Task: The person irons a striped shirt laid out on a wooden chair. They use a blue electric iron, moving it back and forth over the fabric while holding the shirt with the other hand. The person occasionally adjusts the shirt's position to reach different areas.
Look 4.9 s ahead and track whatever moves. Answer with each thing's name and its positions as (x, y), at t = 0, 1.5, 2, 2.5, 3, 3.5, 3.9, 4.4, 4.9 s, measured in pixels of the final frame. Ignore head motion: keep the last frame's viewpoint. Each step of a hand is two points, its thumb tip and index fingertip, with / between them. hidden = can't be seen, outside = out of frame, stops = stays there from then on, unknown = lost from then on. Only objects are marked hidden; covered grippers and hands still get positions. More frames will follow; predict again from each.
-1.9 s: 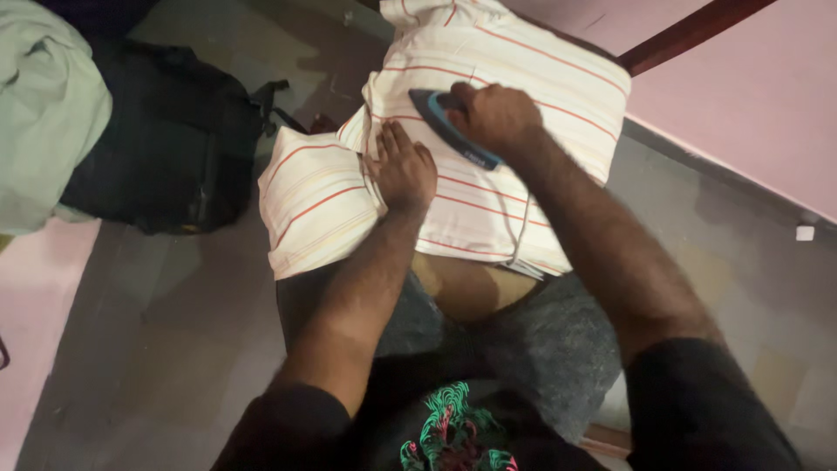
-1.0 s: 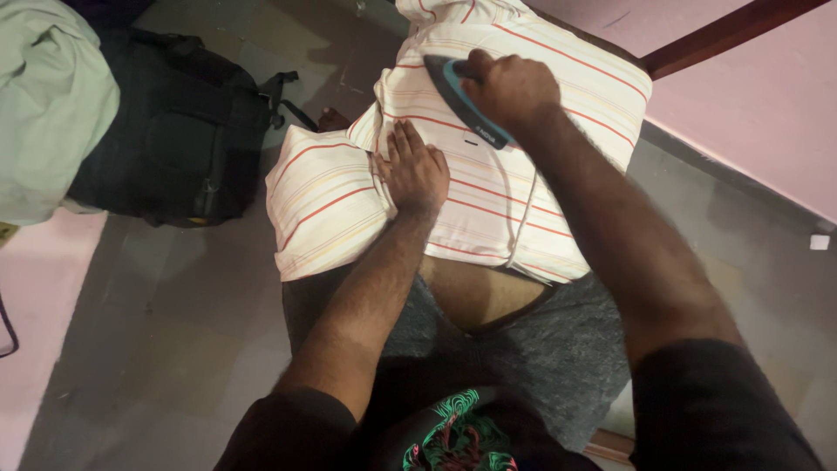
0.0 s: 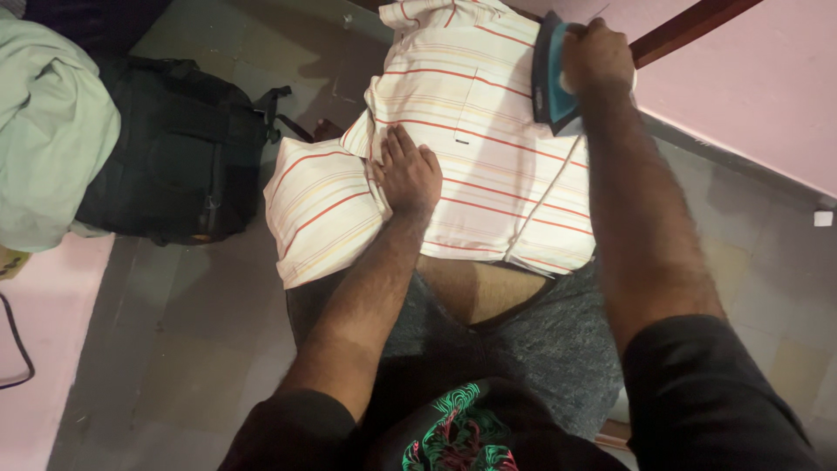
blue electric iron: (556, 73) (637, 87) (528, 141) (585, 148) (611, 156) (631, 169) (635, 190) (545, 218) (501, 196)
left hand: (423, 149)/(395, 126) (423, 151)/(397, 127) (423, 151)/(398, 127) (424, 154)/(399, 129) (425, 153)/(399, 130) (420, 154)/(395, 131) (423, 153)/(393, 130) (433, 172)/(425, 143) (449, 204)/(465, 169)
right hand: (573, 32)/(591, 34) (654, 65)/(653, 43) (545, 127)/(552, 91) (604, 136)/(613, 106) (638, 140)/(649, 115) (660, 155)/(664, 141) (664, 164)/(663, 155) (571, 219)/(583, 188) (500, 212)/(528, 170)

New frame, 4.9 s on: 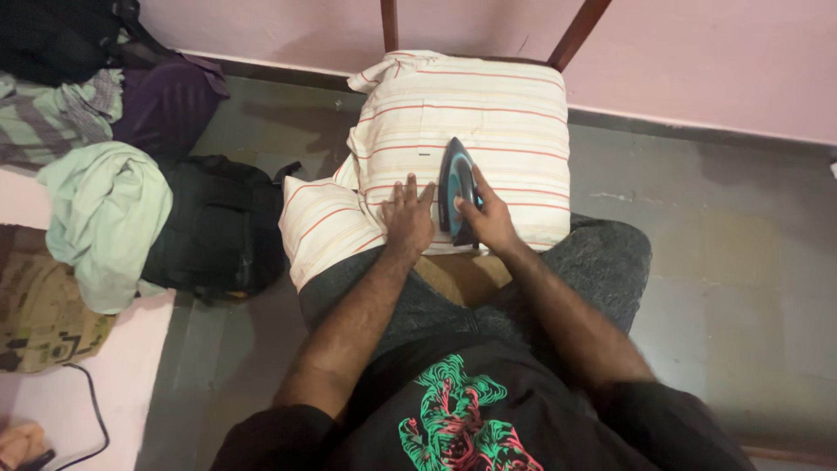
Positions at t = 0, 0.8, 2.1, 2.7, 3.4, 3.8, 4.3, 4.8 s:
blue electric iron: (458, 191) (529, 198) (502, 200) (547, 201) (449, 185) (479, 153) (463, 180) (459, 200)
white striped shirt: (429, 162) (439, 165) (436, 164) (437, 166) (422, 144) (434, 165) (425, 140) (433, 152)
left hand: (424, 212)/(431, 182) (434, 219)/(429, 183) (435, 217)/(418, 178) (435, 218)/(417, 179) (427, 213)/(409, 179) stops
right hand: (459, 203)/(475, 167) (537, 207)/(562, 181) (507, 209)/(525, 178) (556, 200)/(578, 182) (465, 186)/(458, 157) (487, 146)/(495, 118) (474, 180)/(472, 152) (473, 207)/(471, 176)

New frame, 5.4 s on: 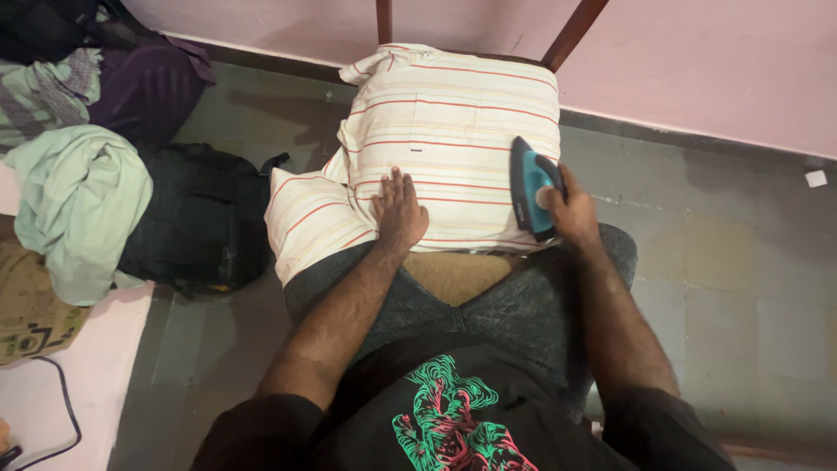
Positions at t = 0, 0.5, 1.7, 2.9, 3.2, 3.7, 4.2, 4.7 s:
blue electric iron: (534, 188) (589, 176) (646, 56) (495, 87) stops
left hand: (419, 208)/(404, 176) (420, 209)/(403, 176) (426, 209)/(408, 177) (425, 208)/(406, 175) (425, 207)/(406, 174) (424, 205)/(406, 173) (429, 210)/(411, 175) (436, 212)/(433, 181)
right hand: (549, 188)/(562, 164) (601, 177)/(609, 180) (644, 63)/(655, 48) (507, 108)/(513, 89) (506, 107)/(509, 81) (511, 131)/(533, 101) (307, 274)/(301, 257) (452, 170)/(448, 163)

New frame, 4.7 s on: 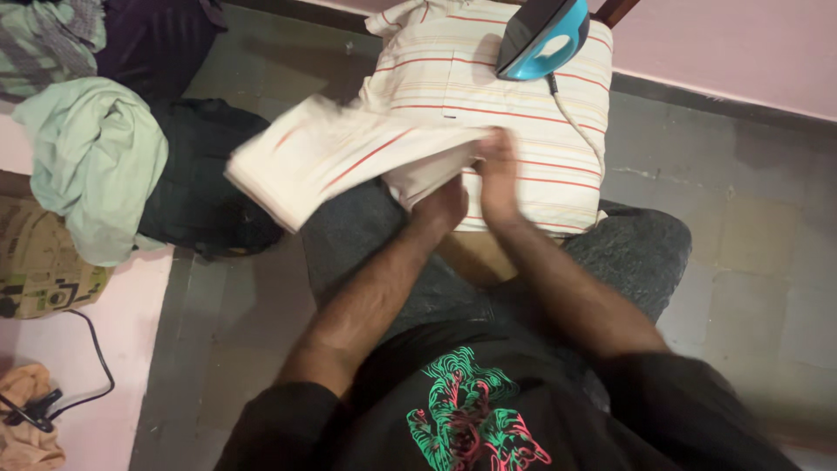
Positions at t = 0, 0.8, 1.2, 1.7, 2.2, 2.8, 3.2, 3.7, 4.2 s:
white striped shirt: (445, 126) (466, 124) (471, 122) (480, 124) (470, 116) (472, 145) (473, 151) (474, 153) (513, 125)
left hand: (458, 190)/(457, 156) (457, 187)/(457, 178) (463, 181)/(462, 171) (432, 150)/(436, 146) (441, 157)/(443, 154) (394, 145)/(439, 138) (376, 142)/(430, 126) (320, 107)/(381, 78) (331, 65)/(355, 48)
right hand: (479, 147)/(475, 137) (490, 135)/(493, 112) (508, 167)/(508, 152) (503, 186)/(510, 177) (457, 157)/(463, 148) (448, 321)/(439, 323) (446, 335)/(437, 330) (568, 235)/(564, 221) (708, 150)/(701, 146)

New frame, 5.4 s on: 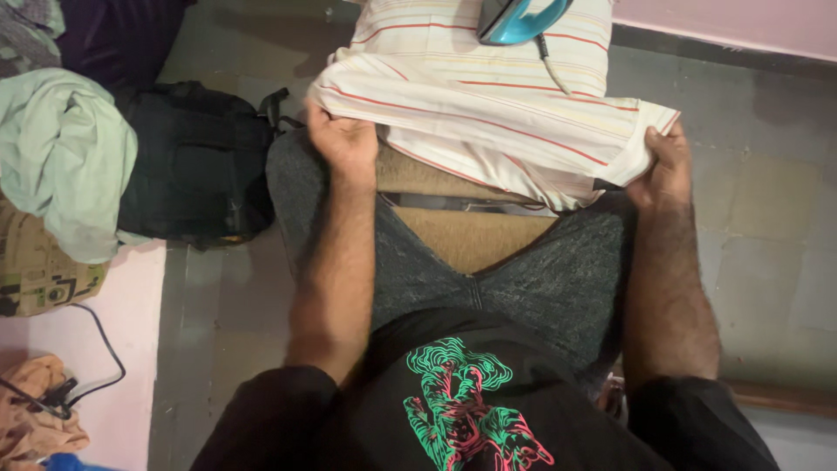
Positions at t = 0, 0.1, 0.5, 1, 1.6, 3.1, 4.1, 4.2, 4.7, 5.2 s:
white striped shirt: (484, 105) (481, 103) (488, 106) (474, 106) (471, 102) (484, 103) (485, 95) (479, 91) (462, 85) (466, 99)
left hand: (306, 102)/(326, 76) (315, 110)/(331, 79) (328, 71)/(362, 43) (344, 106)/(351, 90) (344, 86)/(315, 79) (403, 100)/(372, 62) (450, 74)/(447, 82) (443, 51)/(442, 46) (350, 17)/outside (566, 210)/(561, 118)
right hand: (645, 131)/(644, 106) (640, 131)/(632, 107) (648, 142)/(637, 115) (604, 168)/(596, 164) (572, 191)/(571, 168) (629, 141)/(626, 131) (568, 144)/(577, 134) (579, 115)/(589, 110) (597, 101)/(610, 94) (639, 127)/(578, 103)

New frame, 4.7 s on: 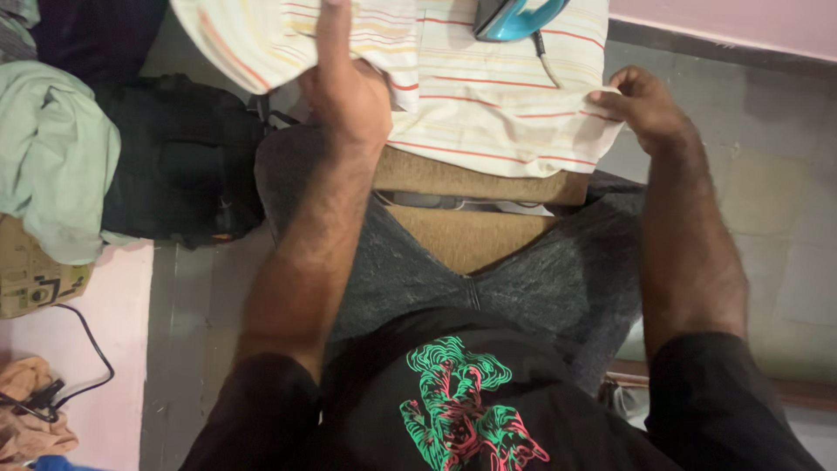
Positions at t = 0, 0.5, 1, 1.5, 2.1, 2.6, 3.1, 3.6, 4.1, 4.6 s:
white striped shirt: (458, 85) (462, 100) (467, 104) (474, 104) (481, 100) (474, 99) (474, 87) (474, 99) (467, 95) (422, 90)
left hand: (341, 16)/outside (564, 214)/(561, 120) (546, 244)/(561, 183) (365, 102)/(347, 89) (345, 80)/(343, 83) (346, 130)/(338, 96) (307, 97)/(303, 94) (346, 125)/(329, 96) (452, 140)/(447, 117) (107, 32)/outside
right hand: (595, 100)/(608, 93) (643, 134)/(578, 106) (572, 181)/(579, 152) (626, 138)/(619, 124) (654, 104)/(659, 100) (651, 114)/(654, 110) (669, 84)/(677, 77) (645, 120)/(642, 111) (510, 156)/(498, 142) (530, 99)/(540, 90)

